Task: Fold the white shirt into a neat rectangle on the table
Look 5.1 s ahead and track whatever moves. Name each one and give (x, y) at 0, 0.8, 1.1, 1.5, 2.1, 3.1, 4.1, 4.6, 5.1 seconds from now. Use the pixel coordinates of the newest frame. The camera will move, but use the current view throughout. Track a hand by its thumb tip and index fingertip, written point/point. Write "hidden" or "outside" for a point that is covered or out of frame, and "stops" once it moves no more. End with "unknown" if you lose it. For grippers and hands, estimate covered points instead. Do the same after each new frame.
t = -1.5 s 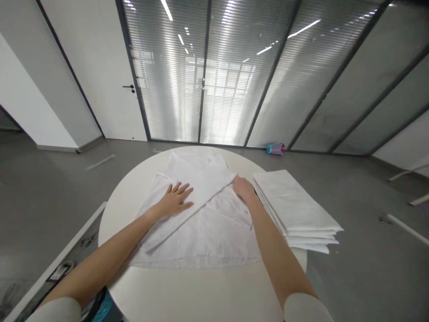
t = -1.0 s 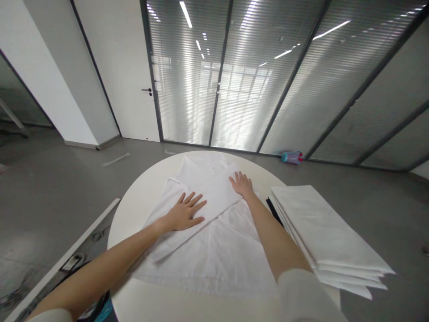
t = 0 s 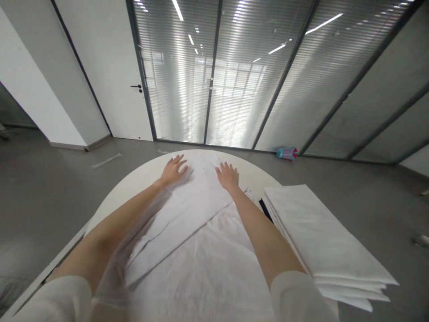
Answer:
left hand: (187, 169)/(187, 163) (153, 228)/(161, 207) (152, 230)/(160, 208) (152, 231)/(161, 209) (182, 166)/(180, 167) (190, 166)/(190, 164) (184, 164)/(184, 160) (190, 171)/(194, 168) (194, 174)/(198, 167)
right hand: (216, 169)/(221, 164) (214, 212)/(216, 201) (214, 213)/(216, 201) (214, 215)/(216, 201) (206, 166)/(206, 167) (210, 168)/(222, 159) unknown

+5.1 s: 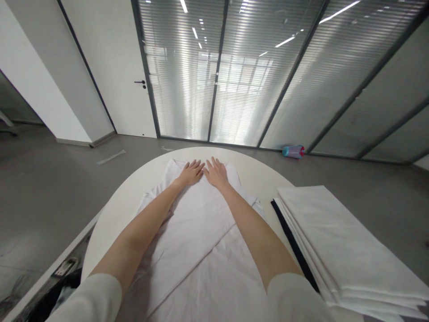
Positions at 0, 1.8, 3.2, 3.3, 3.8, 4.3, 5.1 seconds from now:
white shirt: (200, 231) (206, 245) (182, 259) (182, 260) (180, 260) (177, 261) (180, 250)
left hand: (201, 172)/(205, 165) outside outside outside outside outside outside/(257, 279)
right hand: (205, 169)/(206, 162) (238, 181)/(236, 179) (212, 169)/(209, 166) (214, 168)/(211, 164) (213, 169)/(211, 168) (209, 168)/(207, 165) (204, 171)/(208, 164)

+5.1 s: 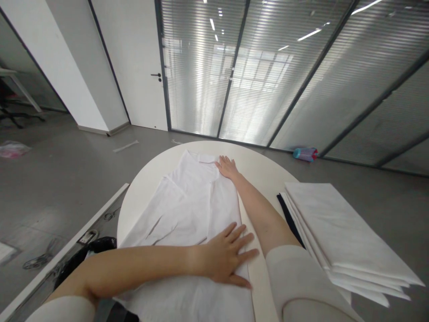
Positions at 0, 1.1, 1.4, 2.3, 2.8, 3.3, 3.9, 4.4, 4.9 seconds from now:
white shirt: (194, 224) (197, 219) (197, 219) (184, 222) (209, 233) (211, 232) (213, 230) (217, 233) (217, 230)
left hand: (252, 291)/(259, 252) (247, 310)/(270, 308) (244, 305)/(263, 301) (123, 275)/(121, 272) (191, 315)/(192, 316) (206, 310)/(204, 315) (226, 304)/(217, 308) (233, 320)/outside (215, 171)/(218, 170)
right hand: (216, 162)/(219, 157) (209, 163)/(216, 157) (210, 162)/(216, 157) (180, 157)/(180, 155) (213, 163)/(216, 156) (211, 161)/(210, 157) (212, 160)/(215, 165) (213, 183)/(214, 185) (213, 183)/(213, 185)

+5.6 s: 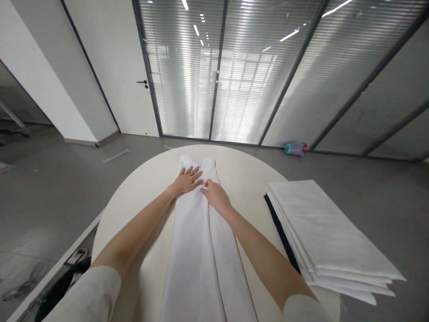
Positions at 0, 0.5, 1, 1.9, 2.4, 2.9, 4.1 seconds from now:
white shirt: (203, 234) (203, 244) (203, 244) (200, 291) (201, 266) (204, 252) outside
left hand: (201, 180)/(202, 172) (199, 196)/(203, 185) (204, 249)/(211, 217) outside (163, 268)/(161, 272) (167, 262)/(169, 232) outside
right hand: (202, 188)/(204, 185) (189, 215)/(197, 196) (209, 282)/(209, 240) outside (251, 281)/(241, 274) (242, 275)/(248, 238) outside

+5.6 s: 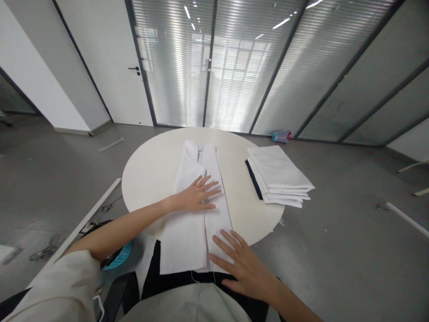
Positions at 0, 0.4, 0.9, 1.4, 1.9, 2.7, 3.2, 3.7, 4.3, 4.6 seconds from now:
white shirt: (199, 204) (199, 172) (199, 172) (199, 172) (199, 172) (198, 168) (197, 156) stops
left hand: (213, 209)/(221, 193) (209, 181)/(214, 171) (205, 207)/(216, 191) (200, 217)/(214, 195) (188, 220)/(203, 202) (167, 207)/(177, 206) (185, 154)/(181, 160) (183, 166)/(179, 158) (181, 173)/(176, 161) (180, 174)/(180, 167)
right hand: (223, 280)/(209, 258) (215, 241)/(208, 213) (215, 217)/(210, 212) (220, 216)/(211, 205) (232, 211)/(219, 207) (229, 202)/(221, 202) (219, 157)/(218, 160) (219, 167)/(217, 160) (215, 168)/(214, 165) (214, 166)/(216, 163)

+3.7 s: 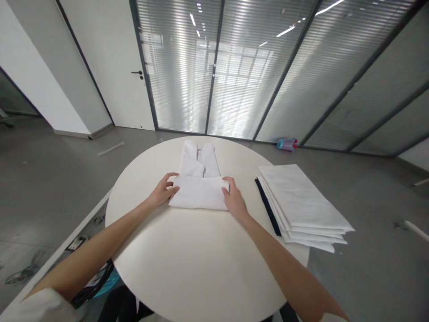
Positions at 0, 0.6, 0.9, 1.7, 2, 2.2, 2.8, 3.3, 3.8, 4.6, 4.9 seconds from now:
white shirt: (199, 179) (198, 180) (198, 179) (199, 179) (199, 196) (198, 198) (197, 204) (197, 196) (197, 201) stops
left hand: (182, 188)/(178, 176) (180, 197)/(174, 179) (178, 197)/(179, 187) (193, 200)/(198, 186) (189, 222)/(190, 203) (187, 191)/(185, 181) (192, 152)/(188, 150) (184, 156)/(181, 152) (179, 189)/(185, 184) (197, 176)/(200, 168) (176, 228)/(183, 217)
right hand: (225, 189)/(223, 180) (221, 188)/(219, 184) (220, 186)/(221, 182) (201, 201)/(207, 185) (200, 226)/(207, 204) (206, 189)/(208, 183) (210, 157)/(213, 154) (216, 158)/(214, 153) (217, 191)/(210, 185) (200, 178)/(201, 172) (215, 236)/(215, 225)

